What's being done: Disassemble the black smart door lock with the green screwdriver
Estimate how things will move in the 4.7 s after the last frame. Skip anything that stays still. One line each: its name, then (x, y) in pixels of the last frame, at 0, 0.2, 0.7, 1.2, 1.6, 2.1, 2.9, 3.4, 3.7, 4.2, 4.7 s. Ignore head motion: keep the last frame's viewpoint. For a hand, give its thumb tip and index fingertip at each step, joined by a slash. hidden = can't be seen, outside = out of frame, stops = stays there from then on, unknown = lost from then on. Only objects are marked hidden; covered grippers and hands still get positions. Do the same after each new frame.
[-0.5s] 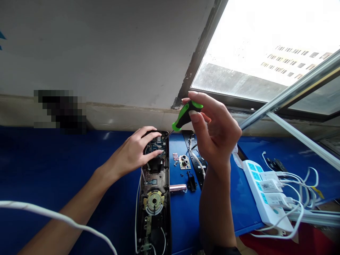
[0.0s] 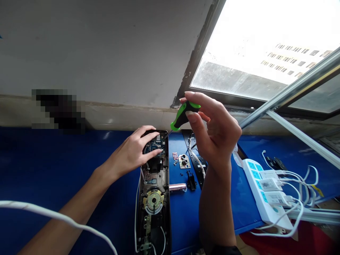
green and black screwdriver: (179, 120) (181, 122) (180, 120) (180, 122) (180, 122) (182, 124) (180, 124) (181, 129) (178, 126) (175, 129) (196, 126)
right hand: (193, 118)/(187, 95) (188, 118)/(188, 100) (194, 118)/(188, 89) (184, 120)/(183, 98) (189, 120)/(188, 99) (189, 120)/(190, 105) (189, 120)/(190, 99) (183, 123)/(189, 106) (188, 123)/(183, 99) (183, 127)/(180, 104) (196, 126)/(216, 93)

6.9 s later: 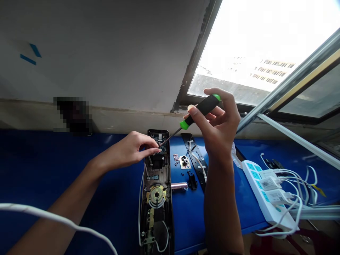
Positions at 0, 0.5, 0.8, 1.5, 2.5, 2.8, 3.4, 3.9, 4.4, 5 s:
green and black screwdriver: (190, 120) (190, 120) (191, 119) (190, 119) (190, 120) (192, 120) (180, 117) (159, 124) (153, 127) (156, 130)
left hand: (161, 151)/(159, 154) (161, 151)/(158, 153) (161, 150)/(157, 152) (160, 149)/(159, 152) (160, 151)/(159, 152) (161, 152)/(160, 153) (154, 136)/(156, 139) (148, 139)/(148, 139) (149, 141)/(149, 133) (152, 144)/(150, 141)
right hand: (193, 111)/(205, 95) (192, 111)/(204, 94) (194, 109)/(208, 94) (194, 109)/(205, 96) (191, 108)/(206, 97) (193, 107)/(209, 101) (180, 116)/(197, 84) (160, 127)/(161, 97) (154, 129)/(149, 102) (162, 126)/(159, 109)

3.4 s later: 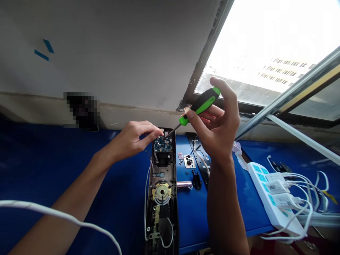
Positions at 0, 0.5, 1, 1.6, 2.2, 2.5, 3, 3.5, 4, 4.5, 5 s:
green and black screwdriver: (190, 115) (169, 121) (164, 124) (167, 127) (167, 126) (169, 128) (168, 127) (168, 127) (167, 127) (164, 127) (163, 128)
left hand: (162, 133)/(163, 137) (155, 137)/(154, 137) (156, 138)/(155, 131) (158, 142)/(157, 138) (158, 142)/(157, 140) stops
right hand: (191, 114)/(210, 82) (170, 125)/(174, 93) (165, 126)/(161, 99) (173, 123)/(172, 106) (179, 121)/(169, 102) (169, 126)/(169, 108) (175, 124)/(170, 106) (182, 120)/(168, 104) (181, 121)/(164, 106) (176, 123)/(162, 105) (169, 128)/(157, 107)

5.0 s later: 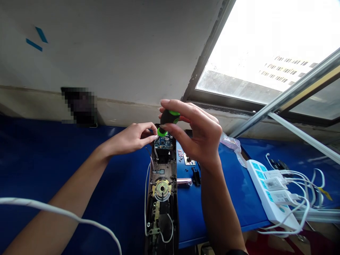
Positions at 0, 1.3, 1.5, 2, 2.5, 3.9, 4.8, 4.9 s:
green and black screwdriver: (165, 124) (168, 124) (171, 123) (176, 122) (203, 136) (182, 191) stops
left hand: (160, 137)/(156, 138) (160, 137)/(157, 131) (160, 136)/(157, 131) (159, 137)/(154, 133) (169, 149)/(170, 148) (183, 175)/(182, 181) (160, 143)/(163, 143) (161, 142)/(165, 143)
right hand: (171, 124)/(159, 101) (170, 123)/(165, 105) (174, 123)/(170, 105) (177, 124)/(178, 102) (200, 133)/(203, 112) (182, 191)/(187, 190) (185, 146)/(188, 149) (184, 141)/(184, 142)

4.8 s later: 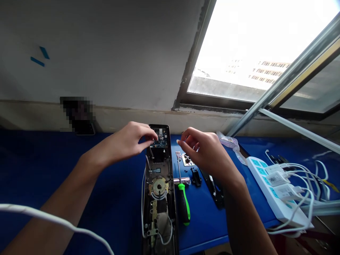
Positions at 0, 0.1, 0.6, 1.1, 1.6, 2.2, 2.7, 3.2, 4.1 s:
small pink circuit board: (178, 155) (178, 155) (178, 153) (180, 152) (183, 143) (158, 153) (157, 157) stops
left hand: (155, 142)/(159, 142) (157, 141)/(160, 142) (170, 150)/(175, 153) (170, 151)/(175, 152) (170, 148)/(175, 150) (153, 142)/(157, 143) (154, 145)/(158, 146) (152, 137)/(159, 137) (149, 136)/(155, 136)
right hand: (180, 143)/(183, 145) (180, 139)/(179, 140) (176, 152)/(177, 149) (175, 153)/(175, 149) (179, 147)/(180, 143) (159, 155)/(159, 154) (158, 157)/(163, 157) (159, 151)/(159, 151) (167, 141)/(164, 142)

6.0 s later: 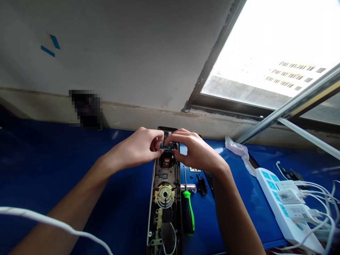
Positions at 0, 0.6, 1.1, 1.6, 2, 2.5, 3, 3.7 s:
left hand: (160, 152)/(155, 151) (152, 154)/(144, 145) (154, 155)/(144, 146) (161, 154)/(150, 145) (157, 144)/(147, 140) (156, 151)/(152, 146) stops
right hand: (178, 152)/(164, 147) (159, 165)/(163, 156) (164, 162)/(173, 165) (162, 155)/(160, 153) (162, 154)/(159, 157) (162, 151)/(157, 156) stops

